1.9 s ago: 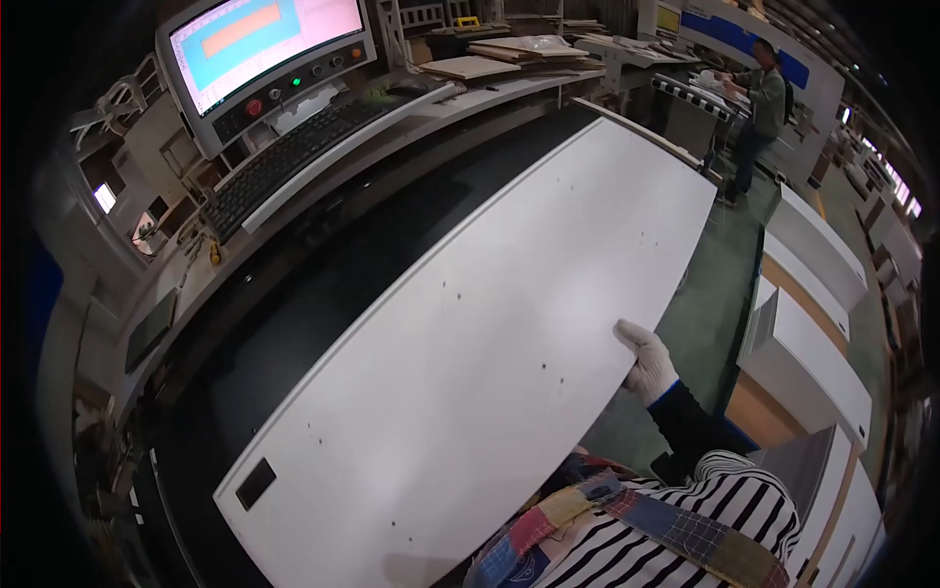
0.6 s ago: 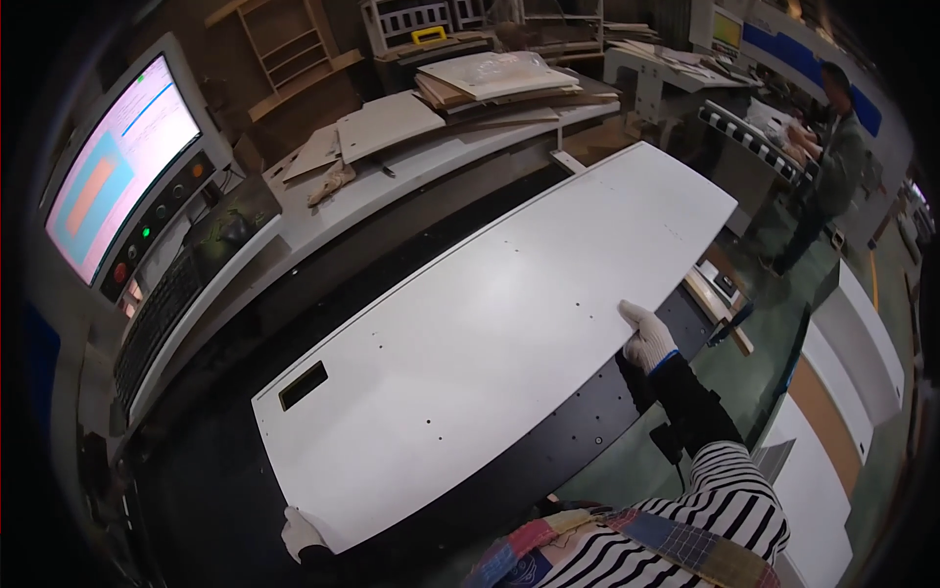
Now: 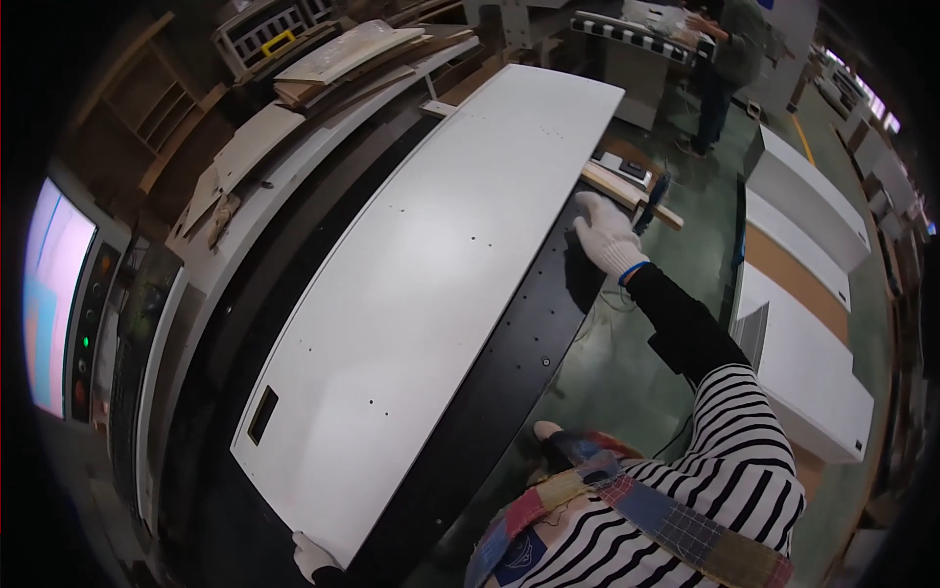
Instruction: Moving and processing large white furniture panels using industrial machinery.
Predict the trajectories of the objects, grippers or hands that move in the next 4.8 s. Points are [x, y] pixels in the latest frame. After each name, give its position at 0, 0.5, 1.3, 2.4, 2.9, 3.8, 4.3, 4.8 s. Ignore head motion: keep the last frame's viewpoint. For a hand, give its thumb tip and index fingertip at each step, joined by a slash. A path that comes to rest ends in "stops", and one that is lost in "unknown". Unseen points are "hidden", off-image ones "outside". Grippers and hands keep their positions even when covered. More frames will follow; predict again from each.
long white panel with rectangular cutout: [438, 257] [413, 237] [422, 254] [362, 472] [401, 363] [424, 248] [441, 205] [459, 183]
left hand: [293, 529]/[306, 540] [285, 553]/[301, 567] [296, 551]/[311, 565] [449, 575]/[458, 569] [487, 575]/[469, 582] [298, 515]/[282, 517] [319, 485]/[300, 488] [333, 444]/[309, 448]
right hand: [577, 221]/[585, 201] [585, 183]/[608, 171] [583, 186]/[602, 180] [439, 527]/[431, 528] [424, 377]/[406, 365] [519, 240]/[521, 207] [574, 180]/[584, 167] [564, 193]/[568, 168]

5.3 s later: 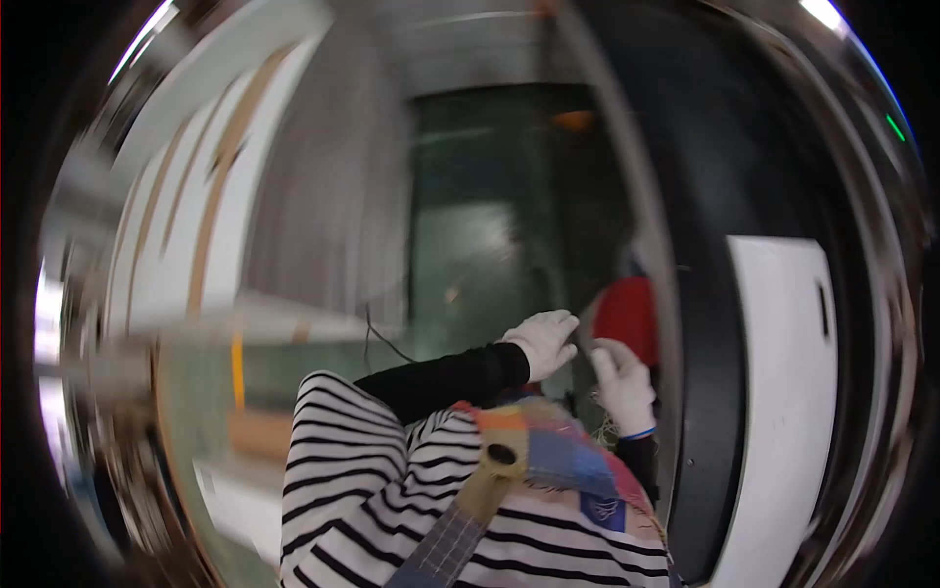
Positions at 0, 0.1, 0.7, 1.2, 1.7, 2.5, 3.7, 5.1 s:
long white panel with rectangular cutout: [239, 514] [239, 514] [239, 514] [262, 584] [286, 563] [304, 512] [202, 432] outside
left hand: [571, 348]/[572, 322] [500, 380]/[493, 371] [436, 554]/[444, 555] [403, 581]/[409, 585] [418, 566]/[422, 574] [386, 518]/[393, 510] [220, 523]/[214, 500] [596, 53]/[602, 61]
right hand: [599, 354]/[598, 345] [585, 361]/[589, 354] [471, 474]/[479, 461] [392, 524]/[398, 512] [400, 498]/[409, 488] [423, 455]/[447, 454] [596, 436]/[579, 402] [728, 326]/[731, 356]

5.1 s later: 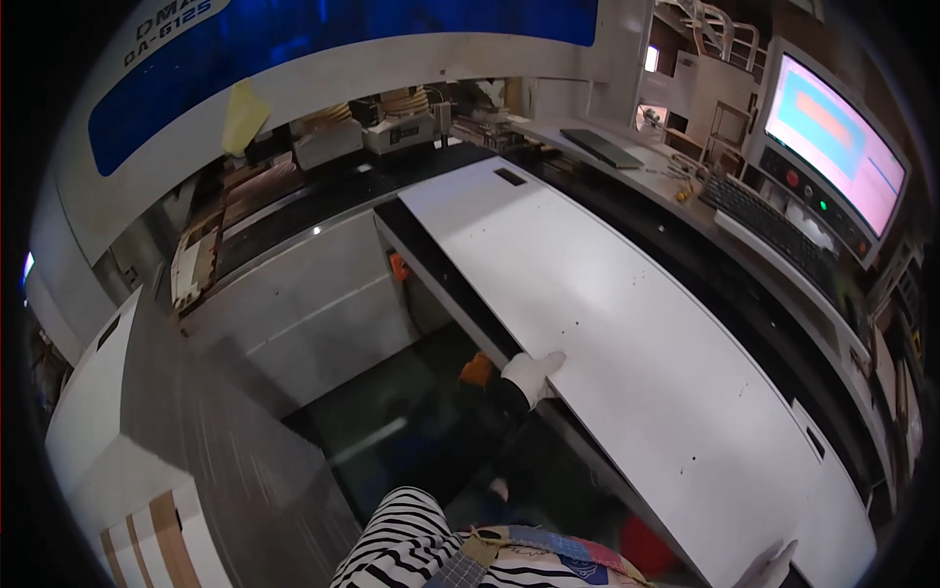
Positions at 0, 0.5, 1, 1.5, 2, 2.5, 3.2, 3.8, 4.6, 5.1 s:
long white panel with rectangular cutout: [617, 323] [581, 254] [557, 230] [585, 225] [565, 215] [587, 248] [566, 223] [560, 221] [633, 253] [633, 253]
left hand: [557, 356]/[558, 356] [534, 258]/[537, 267] [520, 243]/[521, 253] [496, 240]/[491, 221] [511, 235]/[505, 218] [518, 228]/[512, 217] [509, 222]/[509, 222] [506, 226]/[505, 222] [489, 236]/[501, 224] [647, 496]/[666, 486]
right hand: [784, 542]/[787, 543] [767, 415]/[749, 426] [745, 368]/[727, 385] [725, 370]/[737, 378] [717, 391]/[723, 413] [731, 388]/[733, 417] [729, 395]/[726, 408] [731, 409]/[742, 420] [589, 407]/[605, 398] [687, 584]/[701, 576]

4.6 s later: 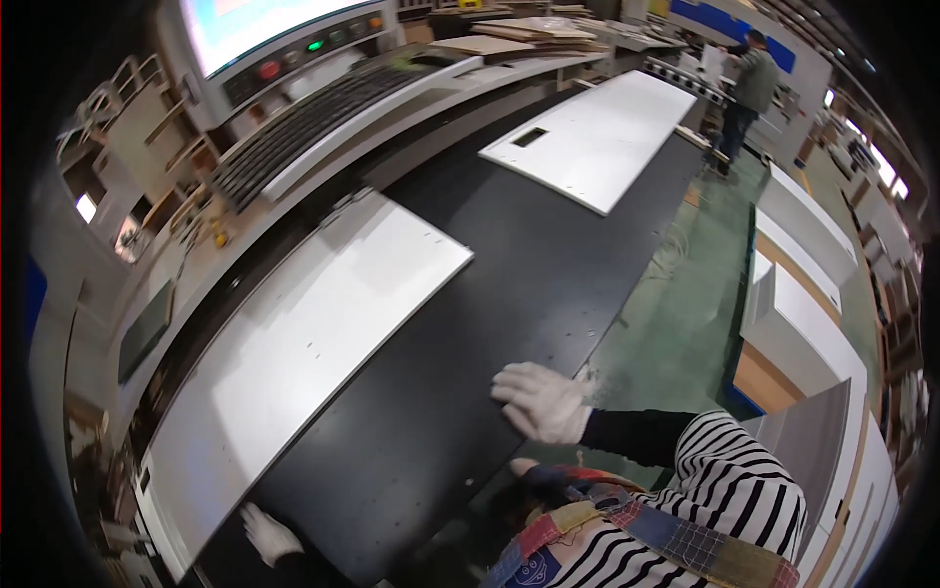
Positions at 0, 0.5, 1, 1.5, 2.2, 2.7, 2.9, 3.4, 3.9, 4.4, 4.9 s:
long white panel with rectangular cutout: [609, 126] [609, 126] [609, 126] [609, 126] [609, 126] [609, 126] [609, 126] [614, 124] [596, 132] [631, 95] [729, 115]
blue air blow gun: [712, 157] [712, 157] [712, 157] [710, 151] [703, 104] [718, 105] [718, 123] [714, 149] [714, 149] [714, 149] hidden
left hand: [265, 520]/[246, 502] [598, 332]/[587, 312] [647, 190]/[646, 194] [652, 147]/[650, 156] [705, 168]/[696, 170] [712, 179]/[701, 183] [703, 168]/[694, 170] [645, 152]/[633, 158] [633, 142]/[628, 149] [738, 73]/[732, 79] [779, 102]/[781, 106]
right hand: [510, 408]/[501, 391] [668, 277]/[659, 264] [755, 217]/[752, 215] [708, 159]/[702, 151] [706, 109]/[703, 114] [719, 108]/[713, 112] [724, 127]/[713, 128] [668, 84]/[662, 82] [660, 92]/[661, 102] [650, 106]/[644, 114] [658, 92]/[650, 102]

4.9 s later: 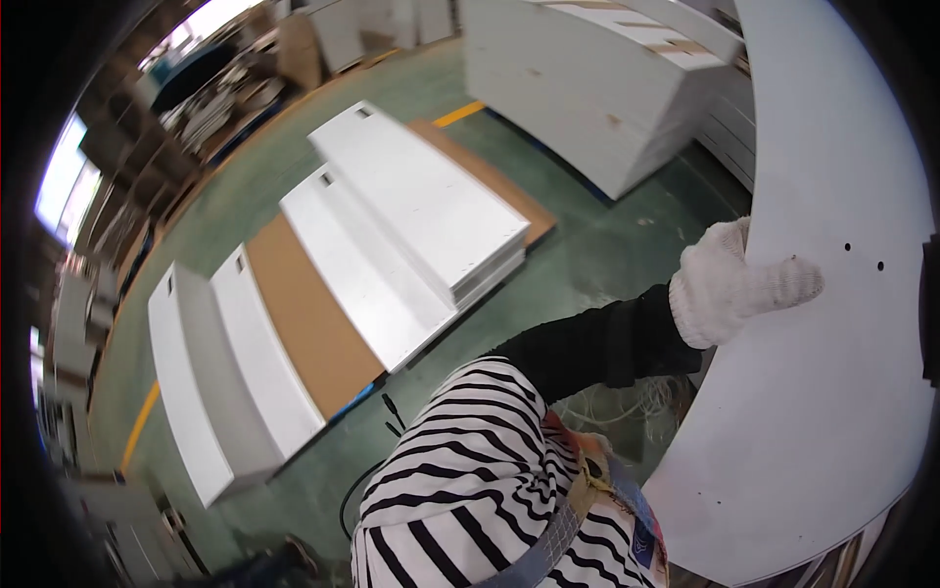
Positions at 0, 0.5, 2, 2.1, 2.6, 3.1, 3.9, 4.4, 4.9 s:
long white panel with rectangular cutout: [840, 257] [583, 102] [256, 351] [250, 343] [259, 352] [259, 337] [275, 358] [259, 345] [247, 338]
left hand: [810, 282]/[805, 249] [264, 230]/[303, 182] [302, 543]/[320, 542] [308, 556]/[329, 547] [338, 514]/[354, 516] [316, 471]/[336, 468] [304, 460]/[323, 460] [311, 459]/[326, 467] [320, 468]/[342, 472]
right hand: [762, 541]/[754, 530] [759, 283]/[746, 261] [280, 249]/[291, 256] [272, 268]/[282, 279] [258, 300]/[275, 310] [265, 285]/[281, 290] [267, 285]/[280, 289] [266, 293]/[280, 301] [259, 308]/[265, 304]

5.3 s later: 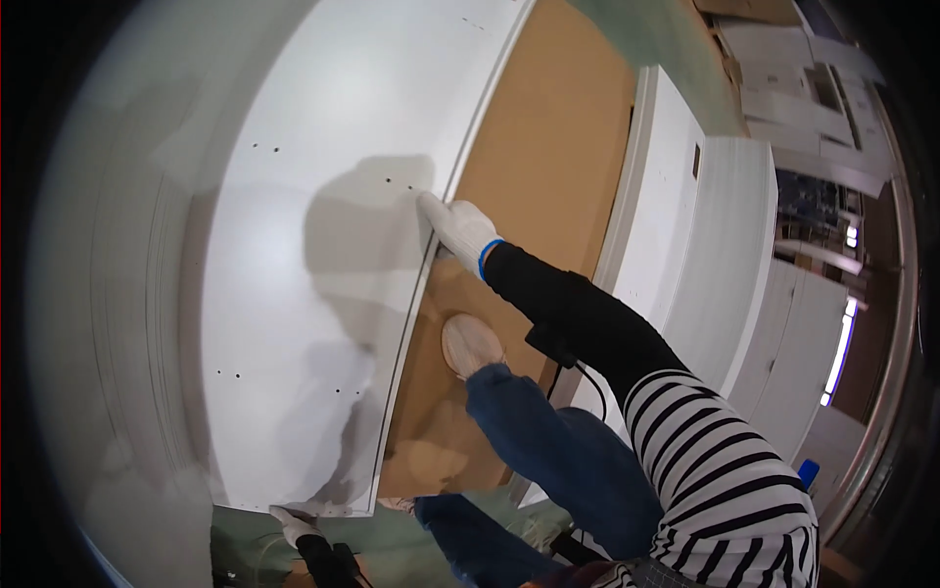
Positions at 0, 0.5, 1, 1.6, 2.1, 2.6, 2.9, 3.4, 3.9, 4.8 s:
long white panel with rectangular cutout: [335, 173] [336, 197] [336, 197] [336, 197] [336, 197] [336, 197] [336, 197] hidden hidden hidden
left hand: [267, 504]/[288, 508] [329, 540]/[328, 537] [322, 564]/[319, 564] [504, 562]/[495, 566] [603, 534]/[595, 526] [655, 525]/[648, 530] [661, 506]/[655, 506] [682, 493]/[676, 496] [675, 483]/[676, 475] [688, 475]/[682, 473]
right hand: [424, 203]/[436, 236] [578, 442]/[570, 455] [531, 571]/[521, 579] [547, 560]/[536, 563] [604, 580]/[590, 582] [672, 568]/[668, 565] [681, 579]/[675, 577] [685, 578]/[682, 581] [683, 572]/[681, 574] [686, 562]/[684, 566]

